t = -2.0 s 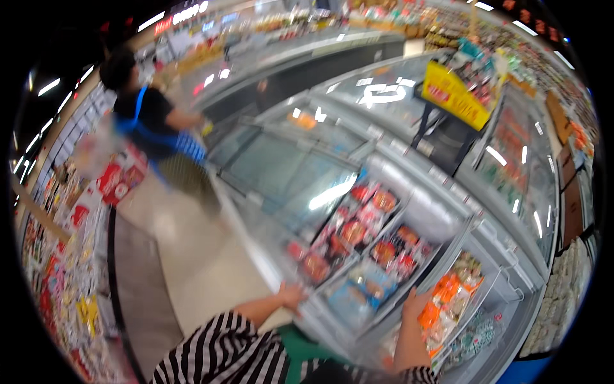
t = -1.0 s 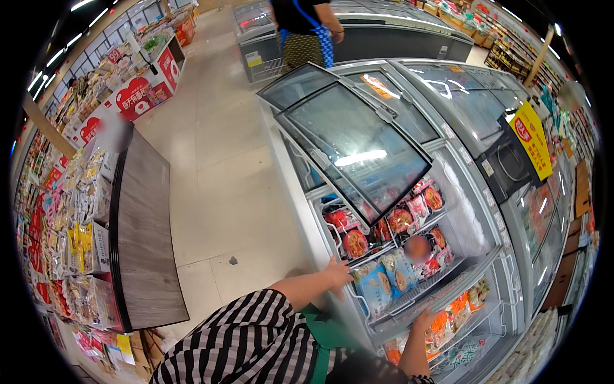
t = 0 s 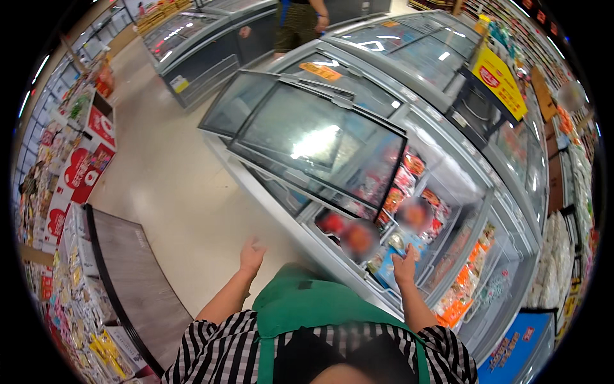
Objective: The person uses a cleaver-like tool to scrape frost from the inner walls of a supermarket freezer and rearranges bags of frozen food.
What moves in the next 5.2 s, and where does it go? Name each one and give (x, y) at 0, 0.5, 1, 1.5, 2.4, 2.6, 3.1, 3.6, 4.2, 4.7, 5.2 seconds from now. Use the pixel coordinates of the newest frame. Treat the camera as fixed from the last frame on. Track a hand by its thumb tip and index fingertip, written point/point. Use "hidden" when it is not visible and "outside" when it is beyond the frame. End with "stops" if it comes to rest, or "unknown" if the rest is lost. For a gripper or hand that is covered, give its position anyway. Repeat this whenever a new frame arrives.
black-framed glass freezer lid: (319, 146) (309, 143) (309, 143) (313, 142) (313, 137) (310, 136) (311, 135) (313, 132) (323, 140) (322, 148) (325, 138)
black-framed glass freezer lid: (272, 123) (272, 123) (272, 123) (261, 115) (282, 108) stops
left hand: (264, 245)/(255, 233) (227, 165)/(230, 165) (226, 144)/(235, 149) (233, 136)/(242, 141) (241, 149)/(245, 154) (254, 163)/(243, 153) (261, 161)/(237, 148) (259, 164)/(233, 147) (252, 163)/(245, 151) (242, 161)/(230, 148) (242, 161)/(233, 150)
right hand: (393, 256)/(410, 244) (386, 214)/(385, 217) (393, 224)/(390, 231) (395, 221)/(394, 227) (387, 223)/(385, 227) (389, 221)/(386, 226) (389, 221)/(387, 227) (384, 221)/(381, 224) (376, 221)/(373, 226) (363, 212)/(359, 215) (362, 210)/(359, 214)

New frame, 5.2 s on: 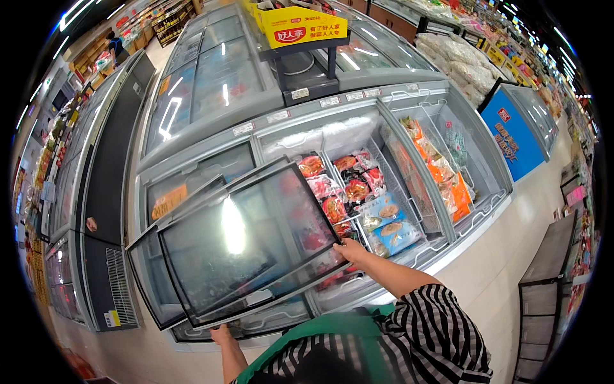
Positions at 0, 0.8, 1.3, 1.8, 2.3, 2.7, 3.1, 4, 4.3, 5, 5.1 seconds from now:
cleaver with pale handle: hidden (199, 335) (201, 362) (214, 329) (234, 240) (287, 273) (247, 258) (247, 234) stops
left hand: (226, 319)/(210, 320) (208, 335)/(206, 333) (226, 364)/(225, 365) (233, 347)/(232, 343) (311, 295)/(303, 279) (325, 291)/(318, 295) (275, 287)/(262, 292) (274, 248)/(255, 231) (278, 207)/(265, 193) (286, 204)/(267, 194) (286, 204)/(267, 194)
right hand: (334, 244)/(335, 247) (329, 244)/(331, 249) (329, 241)/(331, 245) (341, 254)/(352, 235) (404, 258)/(407, 247) (427, 235)/(425, 229) (420, 229)/(417, 225) (393, 213)/(391, 208) (379, 185)/(382, 182) (370, 171)/(381, 173) (368, 172)/(381, 172)

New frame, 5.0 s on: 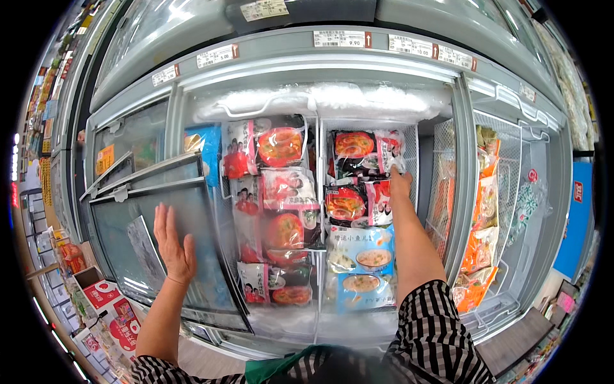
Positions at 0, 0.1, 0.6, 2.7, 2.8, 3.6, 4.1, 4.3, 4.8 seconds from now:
black, red and white frozen food bag: (366, 151) (366, 152) (369, 151) (381, 209) (380, 215) (300, 238) (280, 219) (274, 227) (269, 253)
right hand: (390, 167)/(406, 172) (388, 166)/(407, 170) (397, 161)/(404, 163) (390, 238)/(387, 233) (388, 243)/(386, 239) (364, 254)/(361, 239) (317, 231)/(323, 223) (312, 235)/(319, 226) (300, 261)/(304, 257)

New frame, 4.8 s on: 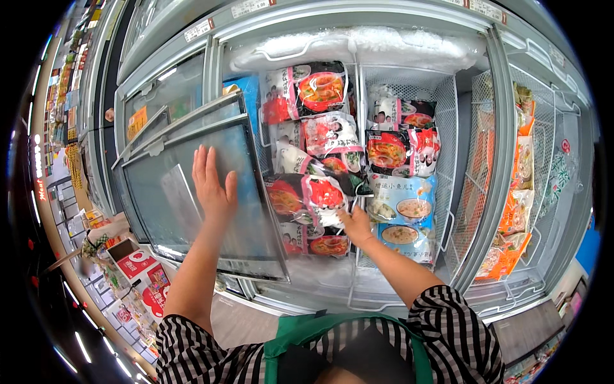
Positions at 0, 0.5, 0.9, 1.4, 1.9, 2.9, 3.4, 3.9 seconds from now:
cleaver with pale handle: (181, 202) (181, 202) (181, 202) (181, 202) (181, 202) (192, 202) (256, 253) (346, 171)
black, red and white frozen food bag: (309, 199) (298, 155) (295, 171) stops
left hand: (231, 171)/(211, 149) (233, 170)/(214, 147) (232, 172)/(213, 149) (238, 168)/(214, 149) (225, 256)/(191, 250) (209, 252)/(192, 241) (300, 310)/(300, 285) (370, 271)/(366, 247)
right hand: (339, 211)/(343, 207) (319, 175)/(334, 164) (347, 216)/(353, 202) (369, 234)/(372, 224) (432, 248)/(434, 240) (451, 264)/(459, 251) (462, 236)/(493, 216) (469, 201)/(499, 176)

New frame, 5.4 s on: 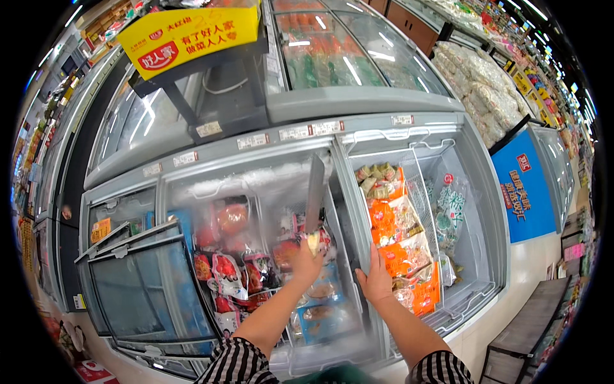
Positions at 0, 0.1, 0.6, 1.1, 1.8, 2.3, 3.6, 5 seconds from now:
cleaver with pale handle: (315, 200) (305, 195) (308, 195) (298, 189) (304, 192) (309, 200) (305, 199) (294, 192)
left hand: (322, 251)/(310, 240) (319, 247)/(305, 236) (310, 244)/(298, 234) (306, 242)/(294, 230) (310, 241)/(300, 230) (311, 249)/(300, 237) (297, 246)/(288, 233) (296, 239)/(287, 230)

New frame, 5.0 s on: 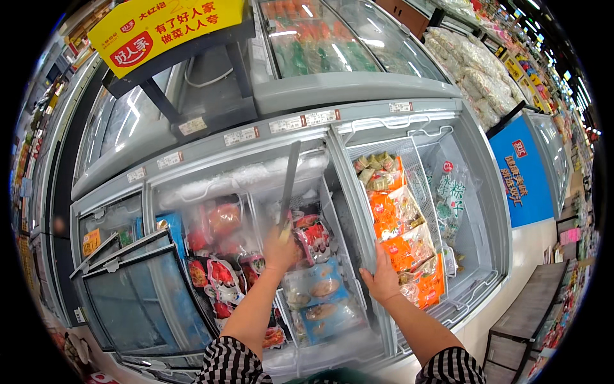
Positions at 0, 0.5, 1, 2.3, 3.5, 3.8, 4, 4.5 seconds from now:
cleaver with pale handle: (289, 187) (269, 192) (278, 187) (271, 179) (267, 177) (259, 177) stops
left hand: (294, 237)/(284, 228) (276, 241)/(266, 233) (271, 240)/(263, 231) (244, 236)/(237, 226) (235, 223)/(228, 212) (219, 215)/(215, 207) (218, 216)/(214, 207) (217, 210)/(214, 200)

